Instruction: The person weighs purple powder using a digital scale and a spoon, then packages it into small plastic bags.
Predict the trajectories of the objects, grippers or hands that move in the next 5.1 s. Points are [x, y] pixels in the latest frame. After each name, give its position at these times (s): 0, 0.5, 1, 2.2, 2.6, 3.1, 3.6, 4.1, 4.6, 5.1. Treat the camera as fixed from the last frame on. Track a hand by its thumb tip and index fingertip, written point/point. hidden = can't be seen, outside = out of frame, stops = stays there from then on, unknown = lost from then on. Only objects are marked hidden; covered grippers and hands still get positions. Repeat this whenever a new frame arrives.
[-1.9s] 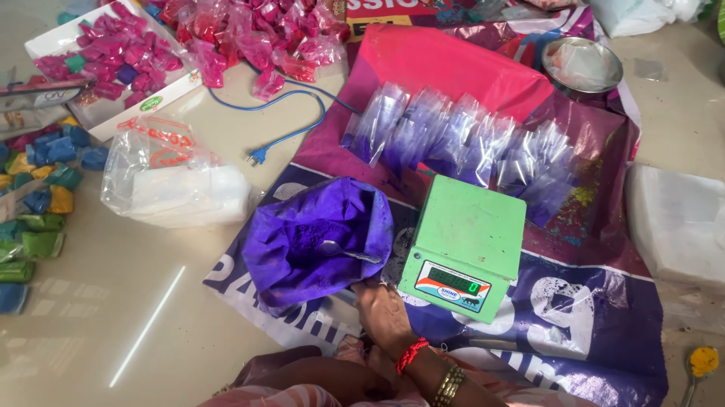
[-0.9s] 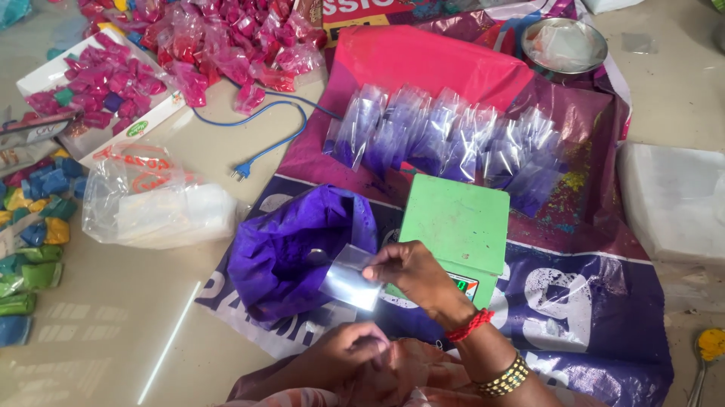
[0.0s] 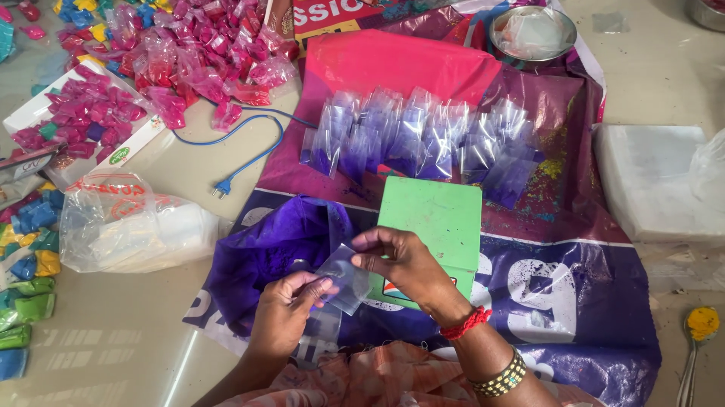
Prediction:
small clear plastic bag: [344, 279] [336, 278] [336, 296] [330, 320] [335, 321] [331, 316] [284, 282] [245, 278] [248, 245] [225, 259]
metal spoon: [312, 266] [312, 266] [312, 266] [312, 266] [312, 266] [312, 266] [327, 265] [338, 258] hidden hidden
purple sack of powder: [278, 258] [278, 258] [278, 258] [278, 258] [278, 258] [278, 258] [278, 258] [303, 254] [307, 242] [299, 259]
left hand: [327, 282]/[333, 288] [336, 289]/[318, 297] [348, 305]/[319, 299] [349, 336]/[316, 265] [345, 331]/[324, 274] [346, 335]/[331, 288] [296, 295]/[282, 275] [275, 280]/[262, 279] [276, 251]/[279, 244] [253, 267]/[256, 259]
right hand: [355, 263]/[353, 250] [351, 273]/[344, 246] [352, 307]/[338, 289] [331, 316]/[328, 310] [330, 307]/[332, 305] [337, 335]/[330, 325] [359, 278]/[355, 268] [365, 271]/[361, 256] [364, 269]/[351, 254] [359, 297]/[339, 283]

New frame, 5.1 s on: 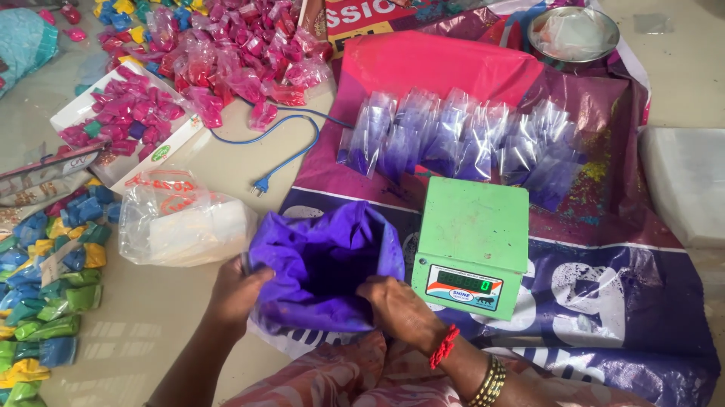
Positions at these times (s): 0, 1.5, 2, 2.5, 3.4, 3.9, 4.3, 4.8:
small clear plastic bag: [246, 265] [245, 291] [279, 273] [334, 251] [373, 240] [387, 246] [389, 248] [394, 246]
metal spoon: hidden [354, 269] [358, 280] [366, 281] [361, 278] [361, 278] hidden hidden
left hand: [273, 273]/[276, 265] [259, 285]/[260, 280] [277, 277]/[283, 252] [333, 263]/[326, 243] [343, 238]/[343, 240] [358, 245]/[352, 235] [400, 250]/[381, 226] [395, 253]/[387, 245]
right hand: [379, 305]/[359, 290] [377, 271]/[362, 264] [369, 277]/[362, 268] [377, 310]/[371, 297] [399, 266]/[401, 241] [407, 254]/[410, 239] [398, 257]/[410, 245] [402, 262]/[409, 237]

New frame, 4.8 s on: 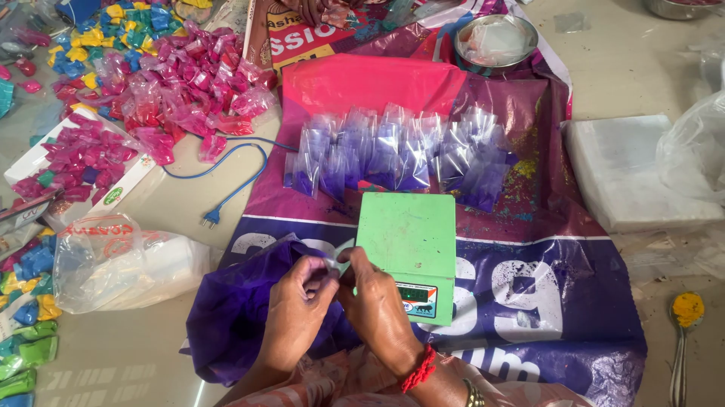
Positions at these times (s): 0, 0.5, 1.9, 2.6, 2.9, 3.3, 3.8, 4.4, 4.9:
small clear plastic bag: [334, 269] [341, 259] [332, 272] [350, 296] [353, 301] [336, 315] [324, 315] [242, 285] [244, 294]
left hand: [337, 276]/[331, 268] [320, 269]/[330, 265] [331, 291]/[323, 271] [355, 317]/[345, 274] [364, 340]/[344, 275] [346, 333]/[328, 280] [343, 336]/[319, 293] [271, 291]/[243, 278] [273, 299]/[246, 279]
right hand: [341, 284]/[343, 260] [342, 286]/[338, 272] [352, 307]/[338, 284] [350, 300]/[351, 292] [345, 312]/[343, 316] [334, 316]/[332, 325] [324, 322]/[318, 308] [338, 299]/[328, 285] [336, 294]/[333, 285]

